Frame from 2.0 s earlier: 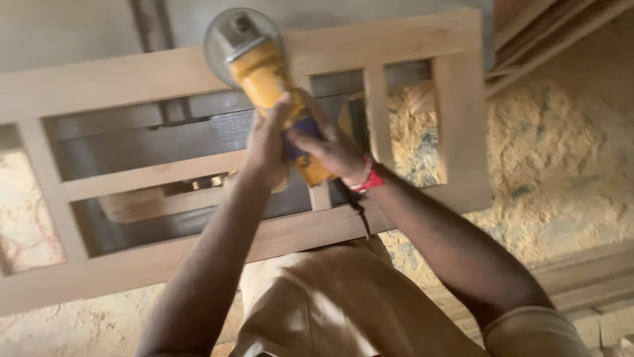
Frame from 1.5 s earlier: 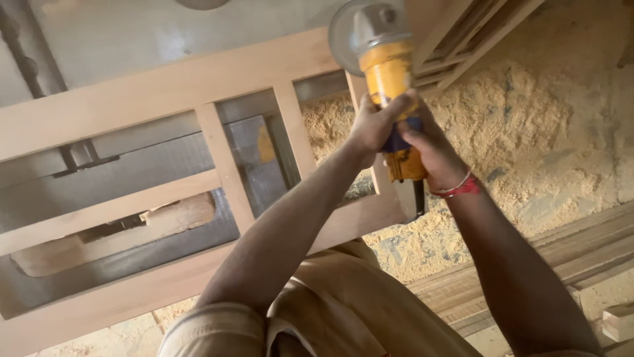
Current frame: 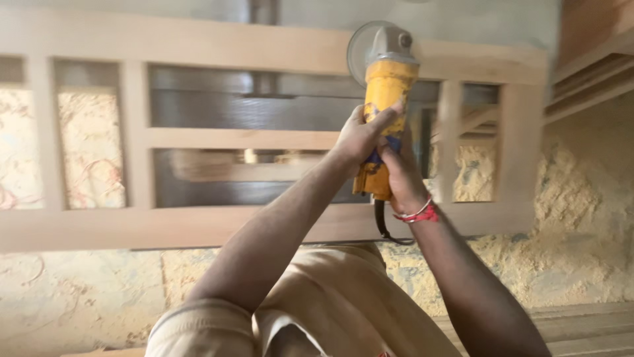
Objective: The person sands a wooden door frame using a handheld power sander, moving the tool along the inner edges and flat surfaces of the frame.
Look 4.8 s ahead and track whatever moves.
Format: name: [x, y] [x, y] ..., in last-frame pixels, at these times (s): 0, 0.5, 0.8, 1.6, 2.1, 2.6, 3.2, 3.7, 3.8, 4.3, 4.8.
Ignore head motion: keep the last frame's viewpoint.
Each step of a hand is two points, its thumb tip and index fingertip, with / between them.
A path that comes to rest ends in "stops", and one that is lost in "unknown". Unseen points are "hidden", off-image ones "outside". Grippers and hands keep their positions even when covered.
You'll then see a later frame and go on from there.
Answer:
yellow handheld power sander: [384, 105] [230, 102] [151, 96] [21, 141] [76, 255] [11, 135] [64, 213] [86, 265] [77, 248] [117, 276] [250, 267]
left hand: [395, 107]/[383, 110] [231, 103]/[246, 104] [143, 90]/[173, 92] [1, 146]/[51, 133] [53, 272]/[93, 246] outside/[51, 128] [52, 221]/[87, 202] [67, 281]/[105, 250] [60, 263]/[100, 236] [113, 294]/[136, 266] [253, 294]/[262, 265]
right hand: [379, 142]/[390, 110] [229, 137]/[243, 108] [156, 127]/[164, 103] [51, 174]/[48, 136] [118, 283]/[124, 249] [44, 156]/[58, 143] [95, 243]/[92, 201] [115, 298]/[114, 249] [98, 284]/[102, 237] [133, 321]/[143, 268] [257, 315]/[270, 272]

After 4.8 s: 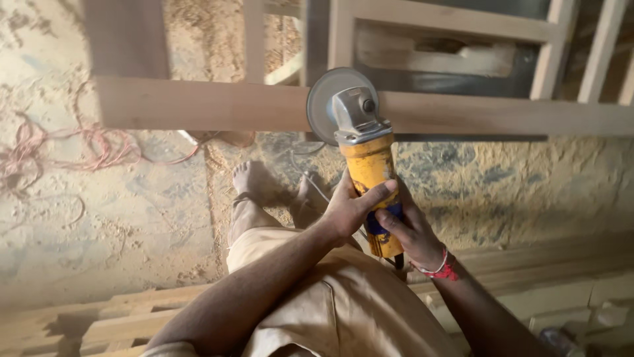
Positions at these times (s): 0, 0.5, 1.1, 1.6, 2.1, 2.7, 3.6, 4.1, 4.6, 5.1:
yellow handheld power sander: [369, 167] [487, 170] [340, 167] [192, 164] [345, 166] [491, 155] [568, 134] [503, 148] [433, 141] [184, 139]
left hand: [390, 184]/[377, 167] [508, 191]/[473, 185] [355, 181]/[334, 164] [202, 174]/[206, 160] [366, 181]/[351, 158] [524, 166]/[485, 153] [587, 146]/[555, 149] [522, 160]/[483, 153] [458, 147]/[427, 138] [193, 145]/[206, 137]
right hand: [381, 212]/[382, 176] [491, 208]/[481, 180] [344, 213]/[352, 172] [222, 207]/[222, 156] [356, 210]/[358, 172] [495, 190]/[490, 168] [577, 153]/[560, 145] [519, 174]/[507, 155] [438, 180]/[441, 148] [212, 188]/[211, 132]

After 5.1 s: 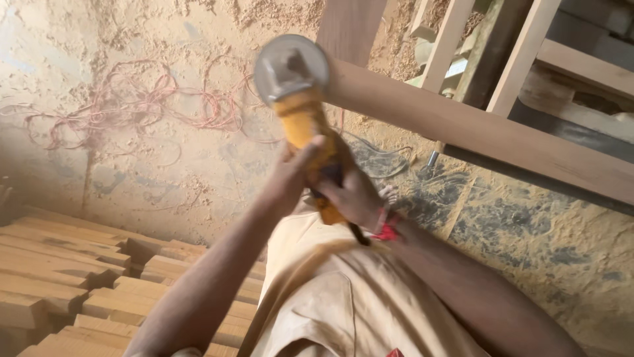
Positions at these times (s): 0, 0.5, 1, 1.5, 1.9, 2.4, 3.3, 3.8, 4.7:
yellow handheld power sander: [307, 129] [496, 94] outside [427, 89] [447, 24] outside [540, 77] [547, 142] outside
left hand: [318, 139]/[321, 132] [417, 134]/[387, 75] [430, 104]/[396, 34] [460, 98]/[444, 92] [464, 45]/[451, 52] [438, 105]/[406, 37] [557, 88]/[523, 102] [582, 159]/[561, 155] outside
right hand: [314, 178]/[327, 130] [468, 159]/[481, 116] [606, 178]/[626, 145] [457, 145]/[461, 76] [465, 67]/[469, 5] outside [542, 124]/[557, 71] [553, 197]/[558, 150] outside

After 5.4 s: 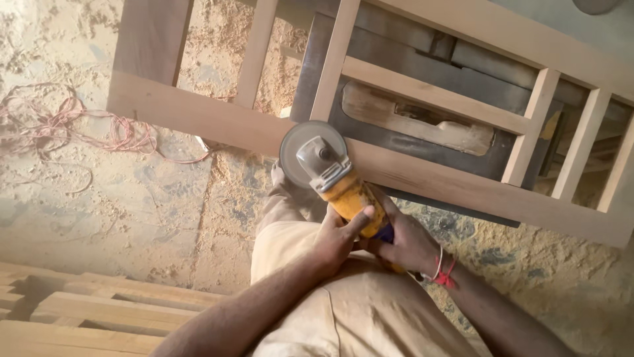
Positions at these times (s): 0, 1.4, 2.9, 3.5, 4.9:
yellow handheld power sander: [350, 200] [523, 214] [539, 264] [600, 138] [577, 251]
left hand: [369, 209]/[361, 196] [557, 228]/[514, 210] [568, 283]/[537, 267] [627, 149]/[581, 147] [603, 267]/[565, 254]
right hand: [360, 245]/[366, 181] [524, 249]/[535, 210] [536, 293]/[541, 261] [604, 168]/[602, 140] [575, 275]/[570, 256]

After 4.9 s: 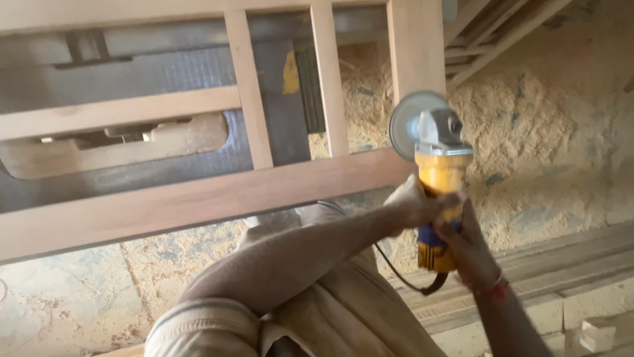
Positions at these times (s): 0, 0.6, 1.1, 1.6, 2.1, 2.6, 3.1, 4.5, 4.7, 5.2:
yellow handheld power sander: [441, 182] [394, 28] [225, 58] outside outside outside [76, 83] [461, 63] [455, 101] [427, 90]
left hand: [462, 196]/[439, 188] [411, 36]/[383, 45] [230, 58]/[238, 60] outside/[9, 79] outside outside [70, 87]/[102, 78] [491, 74]/[463, 76] [482, 115]/[450, 107] [447, 102]/[416, 96]
right hand: [436, 218]/[444, 188] [397, 52]/[392, 32] [239, 97]/[243, 50] [5, 118]/outside outside outside [97, 118]/[109, 70] [474, 97]/[474, 69] [470, 134]/[455, 110] [430, 131]/[437, 103]

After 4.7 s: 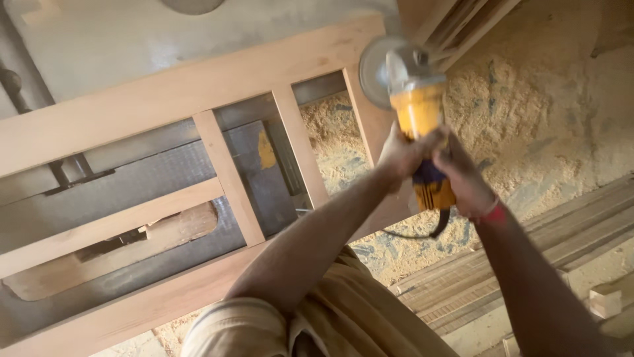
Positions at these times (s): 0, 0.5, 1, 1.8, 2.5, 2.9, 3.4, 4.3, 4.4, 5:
yellow handheld power sander: [420, 123] [395, 119] [308, 101] [182, 149] outside outside outside outside outside [74, 225]
left hand: [444, 132]/[419, 125] [413, 126]/[388, 122] [320, 104]/[307, 104] [185, 150]/[195, 143] outside/[15, 221] outside outside outside outside outside
right hand: [436, 151]/[422, 129] [405, 153]/[405, 126] [315, 140]/[331, 101] [189, 187]/[201, 138] outside outside outside outside outside [88, 276]/[106, 221]

